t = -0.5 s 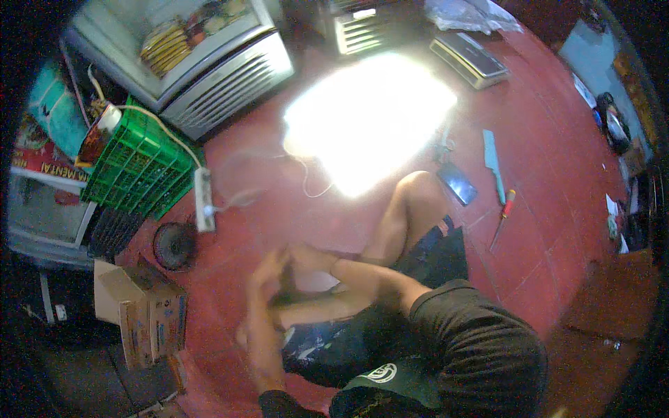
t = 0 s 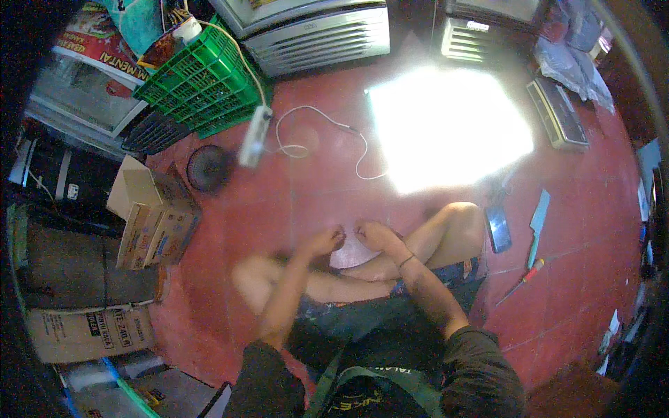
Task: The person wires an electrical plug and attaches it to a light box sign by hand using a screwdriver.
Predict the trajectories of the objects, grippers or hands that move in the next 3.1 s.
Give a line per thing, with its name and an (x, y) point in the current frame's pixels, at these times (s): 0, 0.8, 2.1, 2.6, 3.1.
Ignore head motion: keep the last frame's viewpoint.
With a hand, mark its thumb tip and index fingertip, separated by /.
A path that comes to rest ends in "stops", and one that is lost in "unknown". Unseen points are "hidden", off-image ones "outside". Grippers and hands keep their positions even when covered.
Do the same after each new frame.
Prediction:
left hand: (347, 238)/(346, 239) (338, 232)/(336, 235) stops

